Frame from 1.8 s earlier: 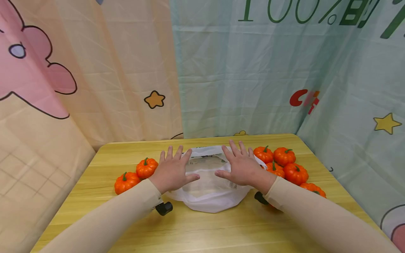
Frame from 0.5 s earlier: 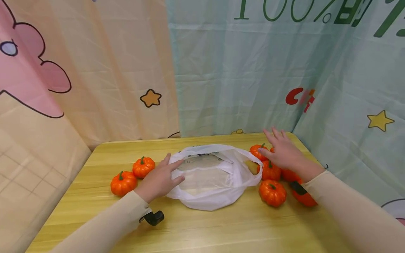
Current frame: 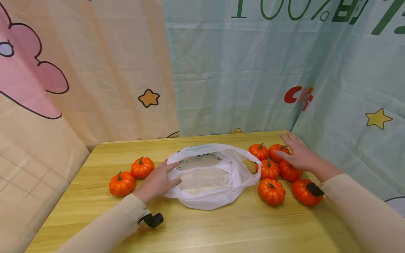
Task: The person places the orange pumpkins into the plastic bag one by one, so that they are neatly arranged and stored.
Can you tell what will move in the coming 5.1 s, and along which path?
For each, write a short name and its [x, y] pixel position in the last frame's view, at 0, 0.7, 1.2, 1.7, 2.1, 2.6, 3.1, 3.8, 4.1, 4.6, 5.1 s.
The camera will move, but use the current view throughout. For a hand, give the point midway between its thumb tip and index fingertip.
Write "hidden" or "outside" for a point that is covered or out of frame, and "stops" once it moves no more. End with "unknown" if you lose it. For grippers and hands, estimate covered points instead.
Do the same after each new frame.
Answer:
small orange pumpkin: [307, 193] [307, 193] [307, 193] [311, 196] [310, 196] [309, 189] [284, 171] [234, 166] [221, 163] [203, 161] [190, 163]
right hand: [278, 145] [292, 147] [304, 176] [311, 190] [312, 194] [311, 186] [287, 168] [234, 165] [220, 161] [202, 159] [189, 162]

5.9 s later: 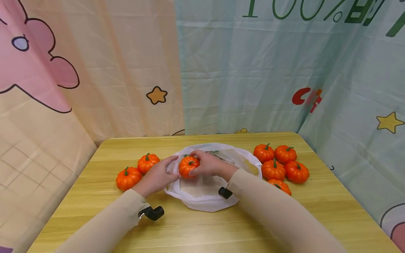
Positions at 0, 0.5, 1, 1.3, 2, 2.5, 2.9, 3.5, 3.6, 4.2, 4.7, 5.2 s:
right hand: [187, 166] [187, 166] [189, 166] [188, 166] [188, 166] [190, 167] [198, 161] [231, 148] [239, 149] [270, 170] [277, 183] [278, 188]

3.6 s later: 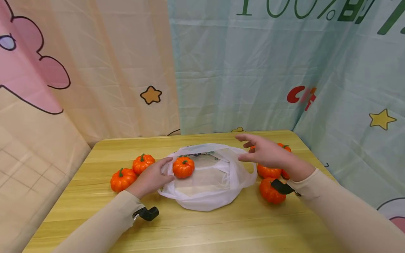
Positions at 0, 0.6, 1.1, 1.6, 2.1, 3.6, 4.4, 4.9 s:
small orange pumpkin: [273, 190] [273, 190] [273, 190] [274, 191] [274, 191] [274, 192] [275, 188] [276, 179]
right hand: [235, 148] [266, 169] [273, 181] [274, 187] [274, 189] [274, 191] [275, 185] [277, 177]

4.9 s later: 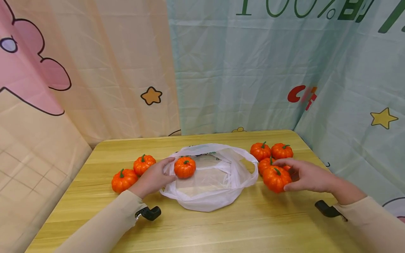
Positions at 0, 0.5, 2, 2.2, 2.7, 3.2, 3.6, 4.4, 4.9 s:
small orange pumpkin: [277, 179] [274, 166] [213, 159] [211, 159] [209, 161] [208, 163] stops
right hand: [278, 176] [276, 164] [212, 157] [209, 158] [207, 160] [207, 161] stops

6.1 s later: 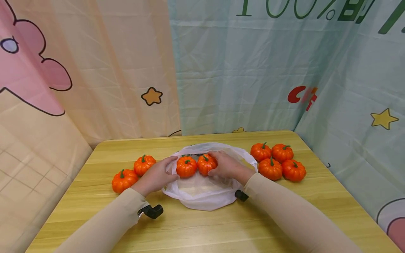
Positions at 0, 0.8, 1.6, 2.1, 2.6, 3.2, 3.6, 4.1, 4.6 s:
right hand: [206, 164] [219, 146] [270, 142] [285, 154] [290, 162] [292, 168] stops

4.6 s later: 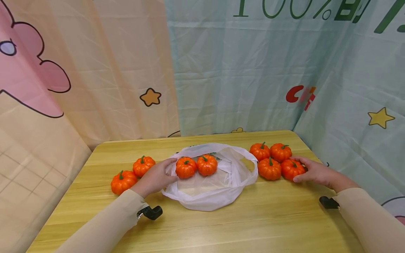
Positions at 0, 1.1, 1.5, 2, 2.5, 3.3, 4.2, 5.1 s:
small orange pumpkin: [292, 169] [292, 170] [292, 169] [293, 163] [280, 151] [239, 146] [226, 158] [228, 162]
right hand: [291, 169] [291, 169] [291, 169] [292, 162] [279, 150] [239, 145] [225, 156] [227, 160]

